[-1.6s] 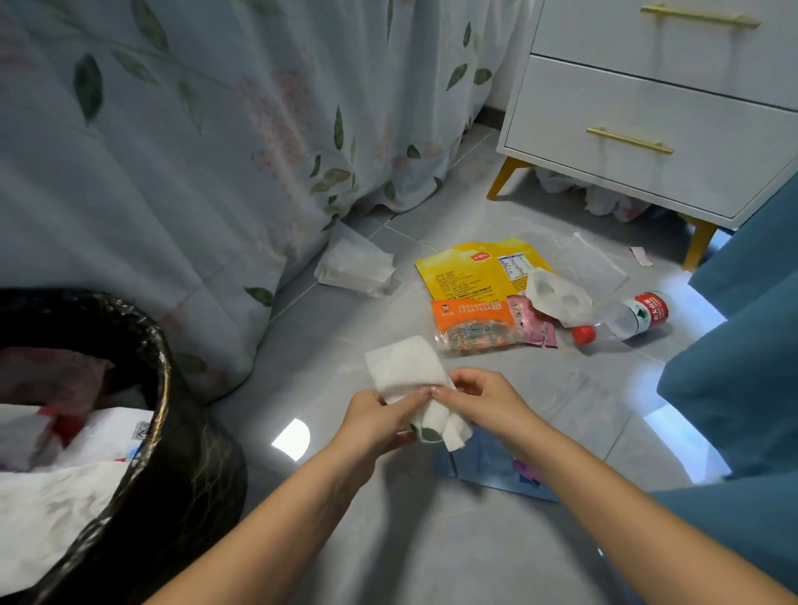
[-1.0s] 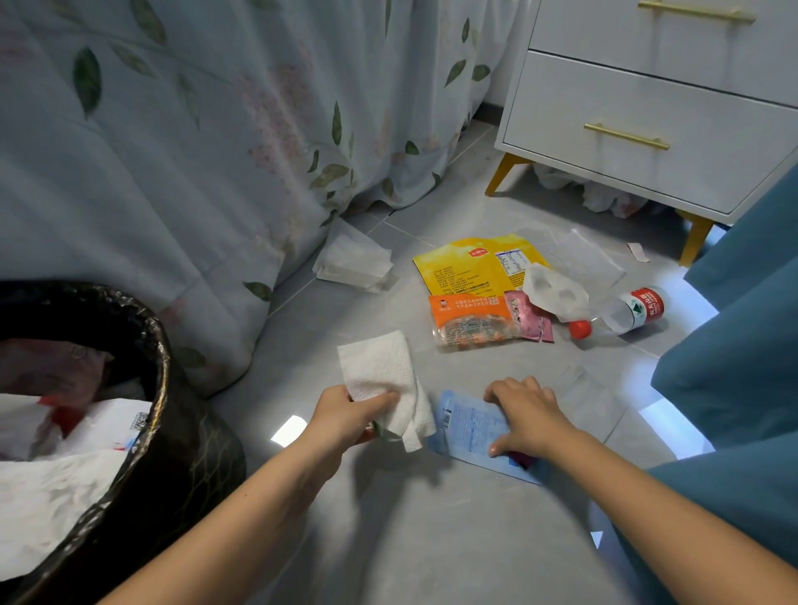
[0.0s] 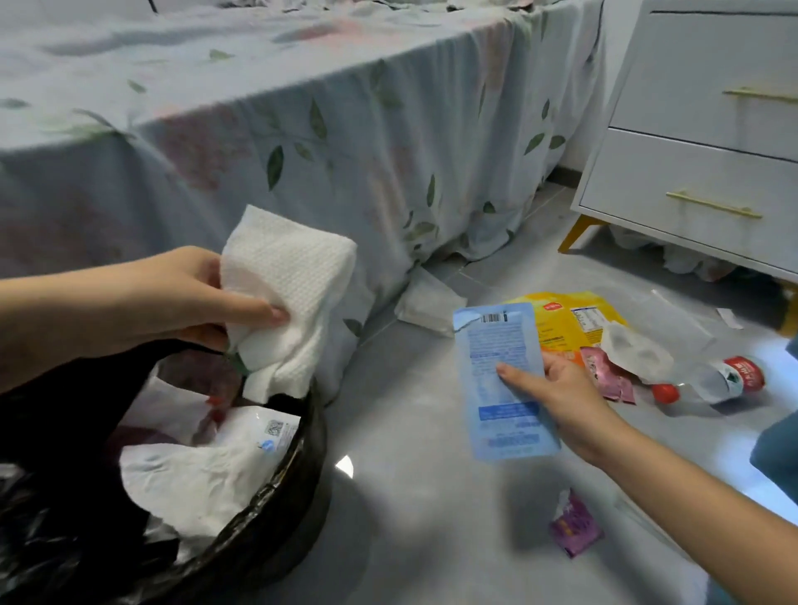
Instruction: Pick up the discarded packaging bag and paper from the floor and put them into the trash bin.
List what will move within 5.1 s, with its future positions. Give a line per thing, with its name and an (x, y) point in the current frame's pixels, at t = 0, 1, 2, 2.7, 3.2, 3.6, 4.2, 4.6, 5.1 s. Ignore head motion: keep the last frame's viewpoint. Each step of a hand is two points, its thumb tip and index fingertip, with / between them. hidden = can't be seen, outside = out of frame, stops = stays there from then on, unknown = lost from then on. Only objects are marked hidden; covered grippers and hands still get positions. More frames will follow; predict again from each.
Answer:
white paper towel: (287, 297) (99, 519) stops
light blue pouch: (504, 380) (167, 311) (152, 493) (196, 489) stops
small purple wrapper: (575, 525) (575, 525) (575, 525) (575, 525) (571, 526) (508, 453) (475, 404) (484, 405) (440, 385)
clear plastic bag: (655, 518) (655, 518) (655, 518) (655, 518) (655, 518) (655, 518) (655, 518) (659, 494) (535, 417)
left hand: (290, 328)/(294, 315) (153, 258)/(153, 236) (196, 445)/(187, 428) (431, 376)/(432, 365) (473, 442)/(474, 433) (485, 449)/(471, 411) (472, 415)/(465, 420) (478, 419)/(471, 423) (433, 408)/(409, 412)
right hand: (498, 368)/(493, 360) (227, 303)/(228, 293) (255, 344)/(266, 348) (464, 401)/(469, 397) (566, 524)/(565, 489) (514, 448)/(522, 446) (641, 433)/(706, 435) (658, 492)/(694, 500) (531, 398)/(529, 401)

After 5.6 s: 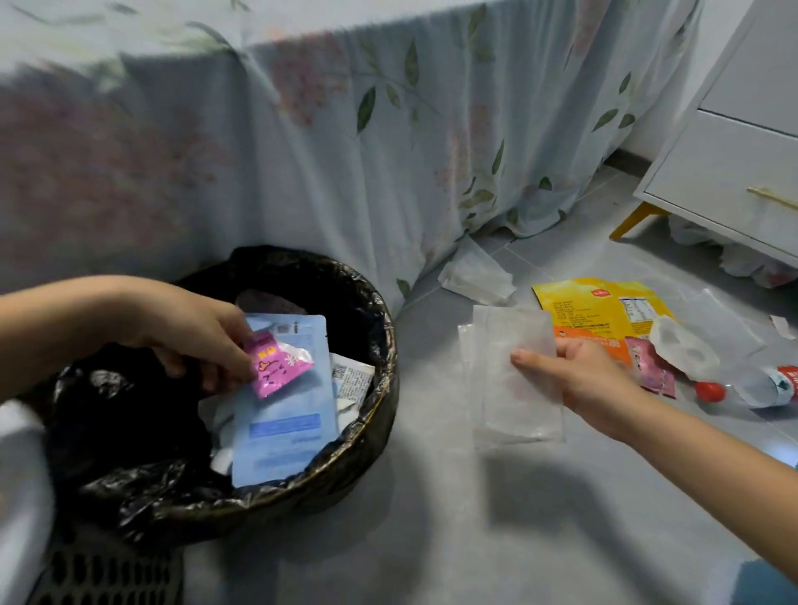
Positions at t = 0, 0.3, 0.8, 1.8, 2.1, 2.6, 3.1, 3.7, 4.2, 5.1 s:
clear plastic bag: (514, 377) (495, 377) (460, 334) (288, 393) (288, 393) (288, 393) (288, 393) (288, 393) hidden hidden
orange snack packet: (595, 349) (595, 349) (595, 349) (595, 349) (595, 349) (580, 363) (582, 353) (441, 316) (296, 401) hidden
left hand: (252, 378)/(239, 384) (266, 389)/(223, 394) (469, 253)/(445, 236) (492, 276)/(482, 264) (532, 337)/(492, 339) (502, 333)/(496, 335) (515, 304)/(510, 297) (421, 293)/(410, 298) (264, 399)/(232, 408) (563, 344)/(551, 343)
right hand: (511, 356)/(505, 356) (492, 359)/(490, 360) (448, 302)/(442, 301) (487, 365)/(493, 372) (566, 373)/(582, 367) (575, 380)/(569, 328) (565, 333)/(567, 334) (486, 314)/(480, 318) (491, 408)/(493, 412) (641, 378)/(651, 388)

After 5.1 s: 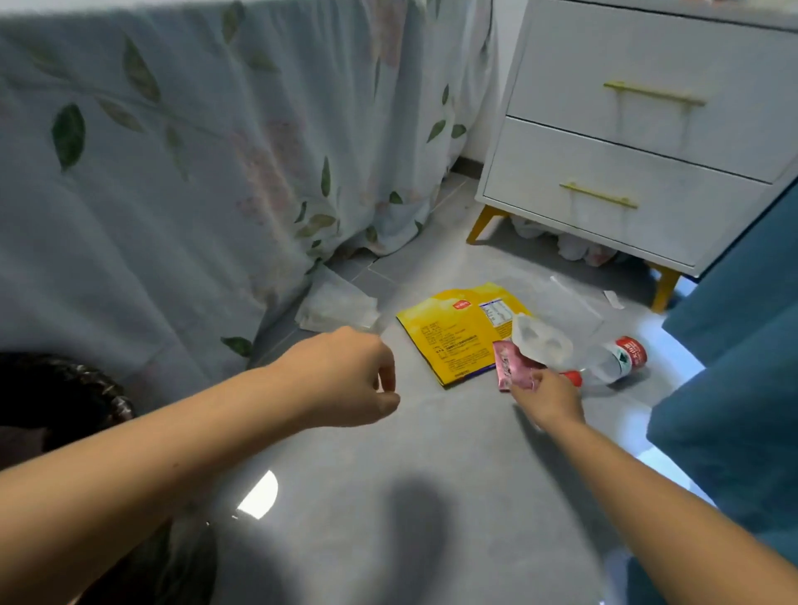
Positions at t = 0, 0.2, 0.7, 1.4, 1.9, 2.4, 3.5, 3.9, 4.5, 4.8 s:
pink sachet: (515, 365) (515, 364) (506, 365) (352, 352) (35, 495) (6, 548) stops
frosted plastic bag with white lettering: (337, 303) (337, 303) (337, 303) (337, 303) (337, 303) (337, 303) (333, 306) (358, 339) (285, 338) (137, 356)
white cardboard insert: hidden hidden hidden hidden hidden hidden (313, 326) (329, 345) (208, 416) (208, 416)
left hand: (403, 393)/(394, 391) (389, 379)/(381, 381) (378, 378)/(373, 376) (354, 347)/(344, 341) (41, 520)/(79, 458) (28, 492)/outside (176, 357)/(128, 384) (173, 364)/(125, 388) (165, 344)/(150, 287) (119, 361)/(172, 359)
right hand: (510, 384)/(521, 390) (511, 371)/(534, 377) (498, 370)/(517, 377) (346, 378)/(352, 375) (338, 428)/(340, 433) (363, 417)/(357, 420) (335, 346)/(348, 316) (374, 364)/(372, 362) (319, 330)/(314, 345) (190, 351)/(178, 349)

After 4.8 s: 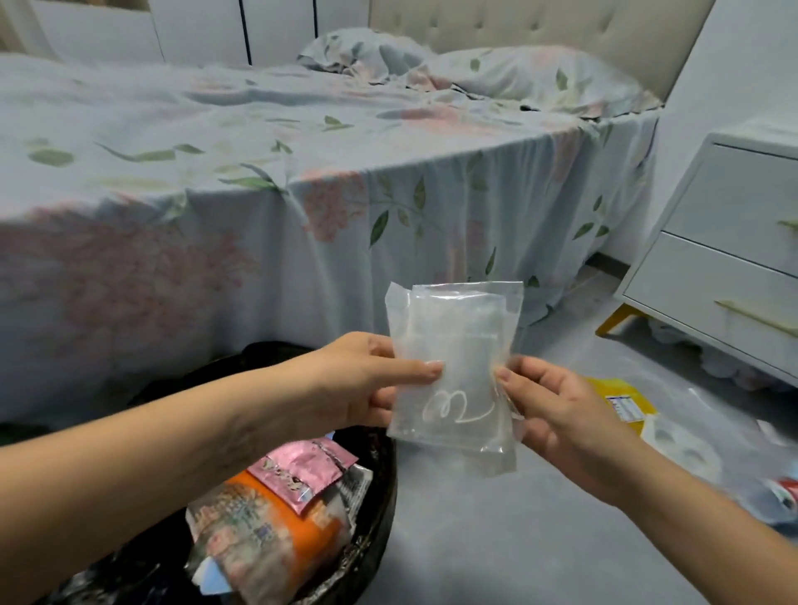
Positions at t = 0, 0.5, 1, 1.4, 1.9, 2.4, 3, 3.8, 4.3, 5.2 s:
frosted plastic bag with white lettering: (454, 372) (410, 384) (390, 431) (244, 452) (283, 470) (276, 475) (332, 481) stops
white cardboard insert: (442, 420) (442, 420) (442, 420) (442, 420) (442, 420) (442, 420) (442, 420) (454, 420) (455, 361) (265, 449)
left hand: (444, 372)/(447, 378) (388, 385)/(400, 349) (307, 360)/(356, 375) (259, 389)/(274, 393) (197, 393)/(218, 383) (183, 394)/(200, 383) (327, 434)/(342, 423) (344, 442)/(350, 441) (374, 401)/(377, 342) (297, 413)/(294, 396)
right hand: (484, 377)/(471, 373) (435, 405)/(428, 372) (460, 414)/(423, 409) (307, 449)/(269, 450) (333, 528)/(330, 514) (324, 511)/(331, 510) (454, 381)/(444, 367) (455, 443)/(483, 417) (459, 360)/(462, 353) (422, 375)/(424, 384)

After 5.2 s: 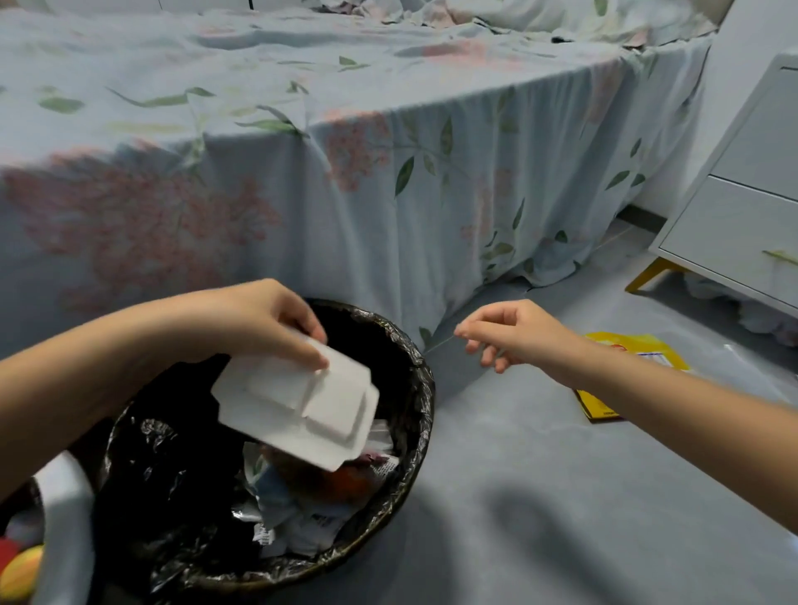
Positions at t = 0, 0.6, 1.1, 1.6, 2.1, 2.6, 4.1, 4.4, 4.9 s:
white cardboard insert: (299, 402) (350, 435) stops
large yellow packaging bag: (626, 368) (626, 368) (615, 371) (612, 357) (557, 358) (514, 361) (270, 438) (276, 461) (280, 470)
left hand: (330, 367)/(325, 350) (502, 336)/(494, 333) (582, 363)/(566, 365) (547, 366)/(534, 370) (569, 305)/(492, 266) (477, 374)/(466, 273) (246, 349)/(242, 342) (210, 512)/(229, 451) (189, 466)/(227, 371)
right hand: (454, 328)/(456, 339) (580, 393)/(582, 390) (604, 384)/(660, 414) (609, 381)/(609, 383) (605, 364)/(579, 358) (561, 359)/(586, 238) (288, 393)/(303, 381) (294, 428)/(339, 391) (327, 431)/(339, 409)

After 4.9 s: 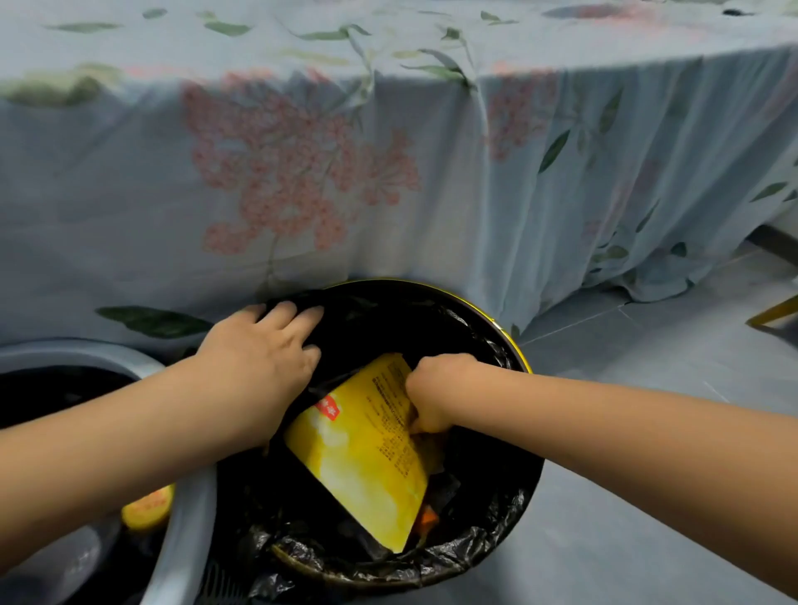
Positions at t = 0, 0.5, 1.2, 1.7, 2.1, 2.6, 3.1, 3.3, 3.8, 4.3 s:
large yellow packaging bag: (365, 447) (416, 412) (416, 412) (425, 439) (406, 438) (405, 427) (412, 419) (417, 425) (432, 419) (432, 419)
black bin liner: (380, 437) (380, 433) (421, 423) (413, 409) (414, 408) (419, 407) (435, 412) (445, 417) (437, 423) (444, 421)
left hand: (289, 426)/(330, 335) (305, 317)/(315, 307) (390, 276)/(396, 261) (457, 431)/(411, 394) (407, 468)/(420, 402) (427, 386)/(420, 335) (391, 424)/(415, 335) (398, 445)/(422, 362) (339, 415)/(384, 342) (623, 337)/(582, 320)
right hand: (415, 417)/(425, 395) (477, 321)/(501, 311) (539, 335)/(552, 357) (545, 321)/(552, 347) (546, 325)/(554, 340) (469, 558)/(432, 489) (502, 555)/(522, 543) (522, 572)/(535, 567) (531, 468)/(524, 455) (631, 378)/(619, 381)

